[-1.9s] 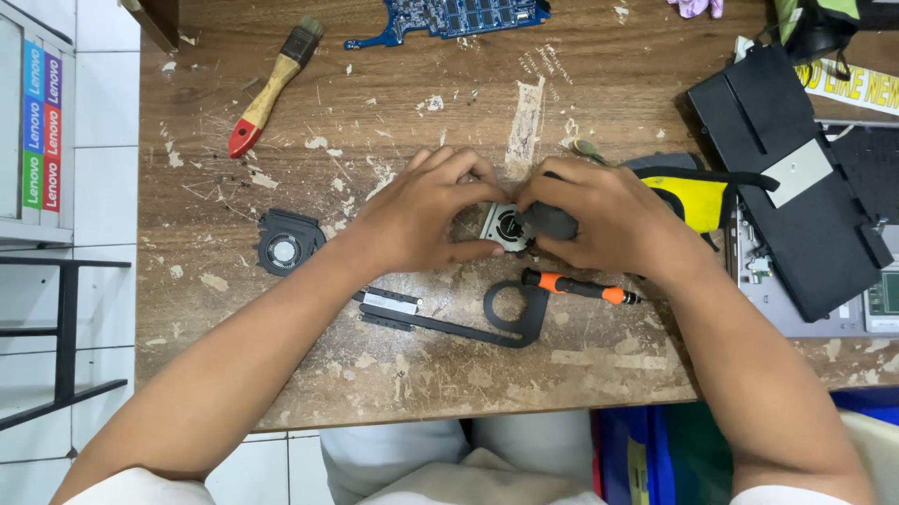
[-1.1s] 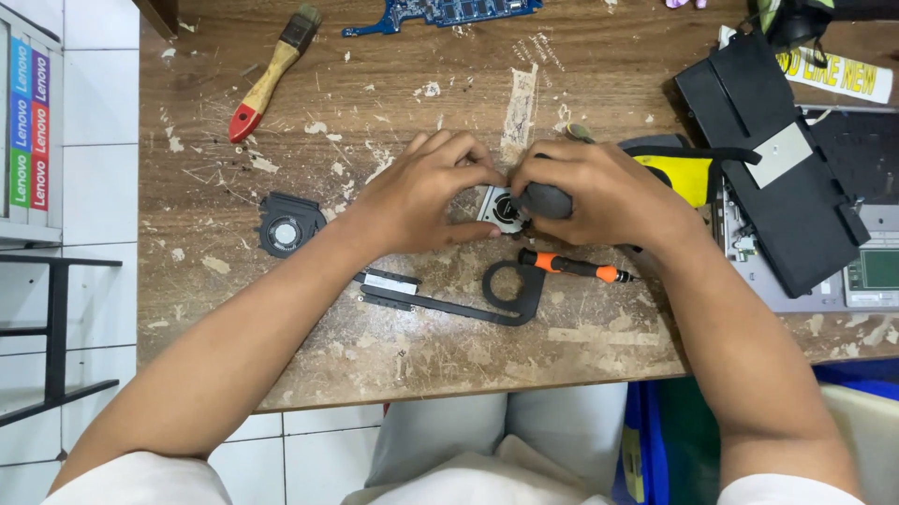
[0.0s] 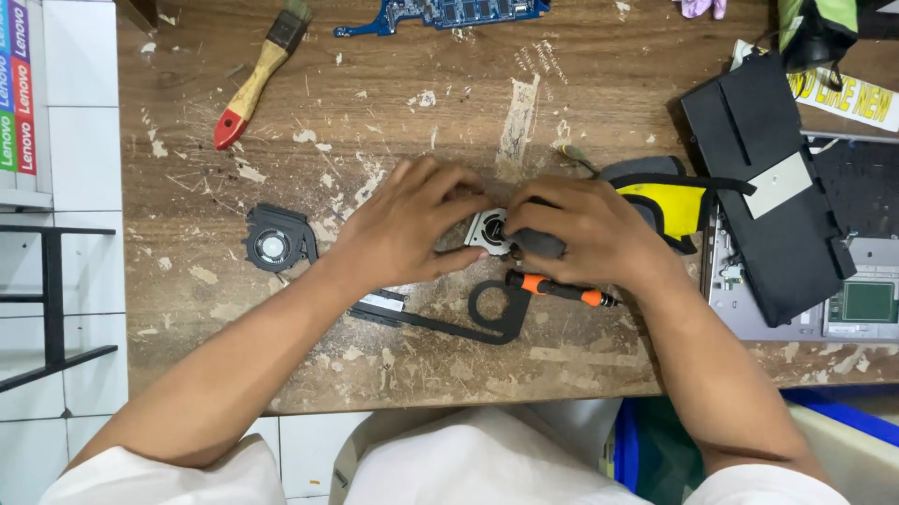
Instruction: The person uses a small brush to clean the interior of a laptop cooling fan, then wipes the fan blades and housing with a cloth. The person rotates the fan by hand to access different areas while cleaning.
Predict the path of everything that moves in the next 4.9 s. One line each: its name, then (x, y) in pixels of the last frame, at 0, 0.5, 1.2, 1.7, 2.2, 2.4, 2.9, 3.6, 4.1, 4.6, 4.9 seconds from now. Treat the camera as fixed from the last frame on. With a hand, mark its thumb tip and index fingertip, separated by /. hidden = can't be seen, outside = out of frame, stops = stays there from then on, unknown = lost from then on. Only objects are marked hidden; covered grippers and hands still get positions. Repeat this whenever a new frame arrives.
silver laptop cooling fan: (490, 231) (493, 229) (495, 232) (496, 230) (501, 223) (505, 219) (513, 212) stops
gray and yellow cloth: (539, 244) (540, 244) (538, 242) (539, 242) (548, 227) (548, 225) (554, 209) (554, 224) (557, 215) (547, 216) (543, 206)
left hand: (484, 258)/(486, 211) (487, 252)/(490, 206) (490, 254)/(491, 210) (494, 257)/(489, 212) (496, 253)/(497, 204) (501, 246)/(501, 196) (511, 238)/(504, 185) (504, 237)/(503, 185) (502, 237)/(503, 190) stops
right hand: (519, 241)/(511, 234) (515, 238)/(510, 229) (511, 238)/(509, 228) (515, 243)/(505, 230) (530, 234)/(522, 214) (529, 229)/(520, 208) (538, 221)/(522, 181) (542, 224)/(523, 203) (547, 219)/(526, 185) (539, 224)/(515, 182) (531, 217)/(514, 165)

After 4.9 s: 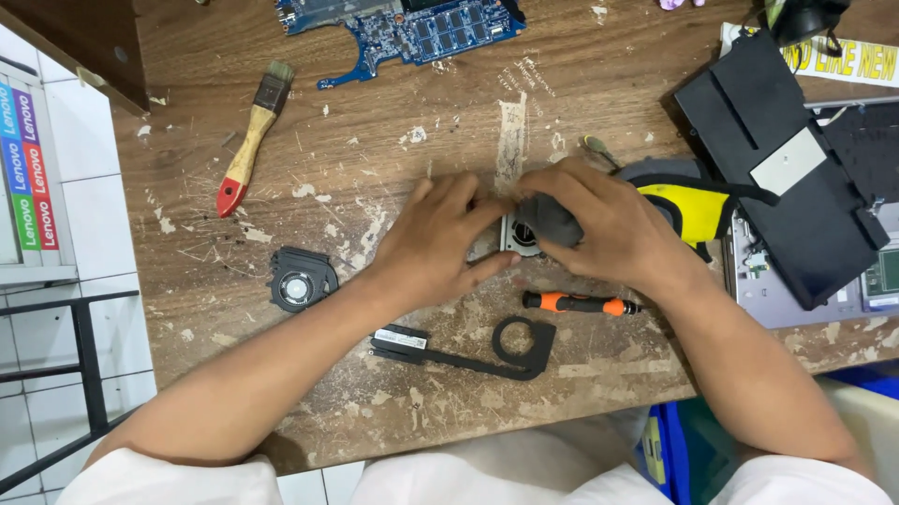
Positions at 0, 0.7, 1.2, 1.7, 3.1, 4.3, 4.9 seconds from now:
gray and yellow cloth: (551, 220) (529, 235) (526, 228) (517, 235) (530, 258) (584, 251) (593, 231)
left hand: (513, 258)/(505, 214) (509, 266)/(496, 204) (509, 266)/(495, 208) (511, 269)/(496, 206) (508, 273)/(505, 210) (517, 264)/(511, 235) (517, 279)/(516, 218)
right hand: (540, 232)/(514, 184) (518, 243)/(488, 196) (516, 229)/(487, 193) (510, 225)/(486, 203) (516, 268)/(501, 242) (556, 268)/(540, 236) (564, 213)/(572, 205)

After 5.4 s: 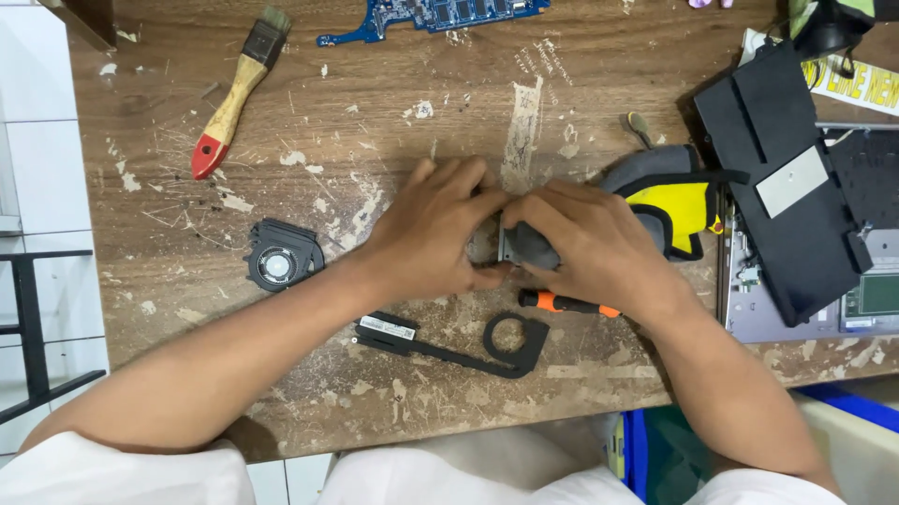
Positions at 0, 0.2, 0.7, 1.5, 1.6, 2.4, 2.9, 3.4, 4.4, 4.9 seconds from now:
silver laptop cooling fan: (507, 245) (504, 248) (504, 249) (524, 243) (522, 243) (502, 237) (502, 243) (511, 226) (522, 240) (512, 243)
gray and yellow cloth: (534, 245) (524, 255) (524, 248) (583, 236) (568, 246) (525, 264) (535, 265) (523, 286) (592, 216) (542, 228)
left hand: (512, 287)/(513, 213) (503, 284)/(504, 213) (505, 286)/(499, 223) (508, 277)/(504, 219) (508, 277)/(504, 220) (500, 287)/(500, 210) (494, 248)/(505, 210) (506, 242)/(505, 217) (519, 275)/(514, 208) (513, 274)/(507, 193)
right hand: (512, 257)/(516, 225) (497, 265)/(511, 232) (505, 243)/(504, 226) (560, 253)/(554, 216) (551, 262)/(540, 229) (512, 267)/(505, 243) (521, 271)/(510, 250) (536, 293)/(502, 261) (570, 236)/(563, 175) (534, 243)/(511, 194)

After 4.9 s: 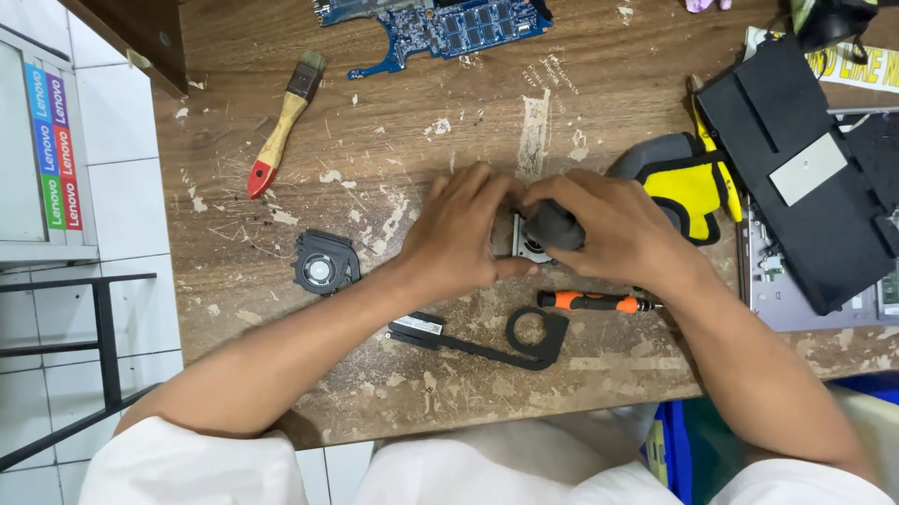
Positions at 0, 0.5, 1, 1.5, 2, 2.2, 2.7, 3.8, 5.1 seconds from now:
silver laptop cooling fan: (528, 241) (527, 244) (536, 237) (526, 242) (527, 240) (530, 241) (533, 239) (531, 240) (533, 224)
gray and yellow cloth: (555, 226) (541, 218) (580, 185) (559, 223) (562, 222) (569, 221) (576, 225) (571, 223) (588, 198)
left hand: (530, 270)/(521, 196) (526, 272)/(508, 206) (526, 274)/(516, 213) (526, 272)/(519, 222) (525, 272)/(516, 224) (526, 272)/(515, 224) (530, 271)/(521, 225) (530, 270)/(524, 225) (523, 233)/(526, 206)
right hand: (549, 241)/(524, 196) (537, 235)/(505, 188) (545, 199)/(560, 158) (535, 238)/(520, 199) (540, 242)/(524, 196) (554, 239)/(532, 193) (571, 248)/(542, 193) (555, 240)/(544, 186) (553, 210)/(548, 184)

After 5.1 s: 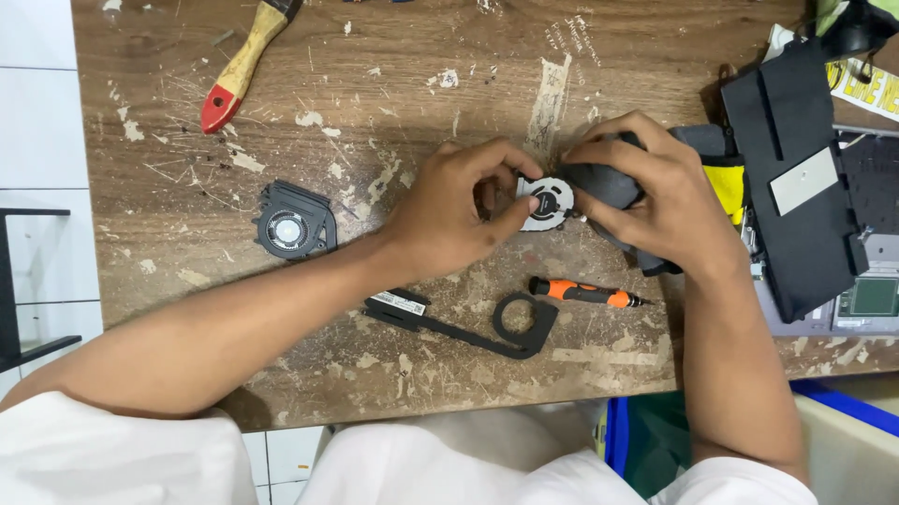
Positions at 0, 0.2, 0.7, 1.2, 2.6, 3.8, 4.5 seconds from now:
gray and yellow cloth: (608, 182) (609, 187) (603, 188) (620, 178) (665, 207) (681, 193) (625, 219)
left hand: (533, 212)/(540, 182) (530, 207)/(537, 178) (530, 206)/(536, 176) (543, 232)/(547, 206) (543, 228)/(548, 212) (534, 218)/(559, 193) (532, 222)/(556, 204)
right hand: (567, 190)/(567, 161) (570, 201)/(565, 168) (564, 220)/(565, 158) (587, 189)/(599, 128) (609, 216)/(632, 187) (629, 184)/(679, 158) (581, 229)/(588, 199)

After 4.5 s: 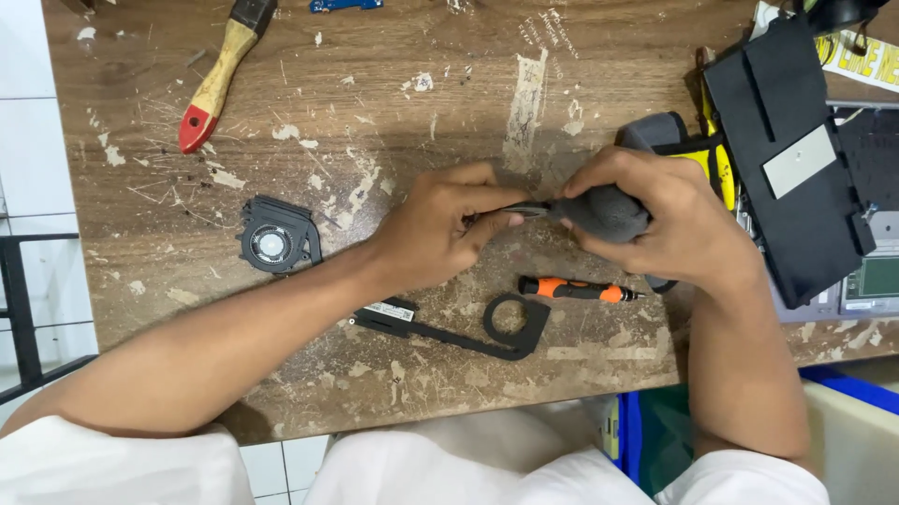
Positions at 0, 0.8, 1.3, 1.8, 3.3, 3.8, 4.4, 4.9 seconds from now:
silver laptop cooling fan: (524, 209) (517, 202) (520, 189) (515, 190) (516, 186) (514, 183) (515, 197) (515, 202)
gray and yellow cloth: (610, 213) (621, 213) (640, 184) (639, 194) (608, 194) (599, 194) (646, 180) (630, 179)
left hand: (517, 220)/(540, 201) (516, 221)/(528, 203) (515, 204)/(513, 202) (514, 200)/(519, 149) (513, 192)/(504, 186) (515, 198)/(497, 189) (524, 211)/(536, 193) (526, 218)/(536, 200)
right hand: (566, 225)/(570, 194) (563, 222)/(591, 192) (587, 172)/(616, 158) (576, 193)/(610, 173) (548, 205)/(571, 169) (547, 203)/(569, 169) (593, 165)/(632, 148) (580, 176)/(605, 154)

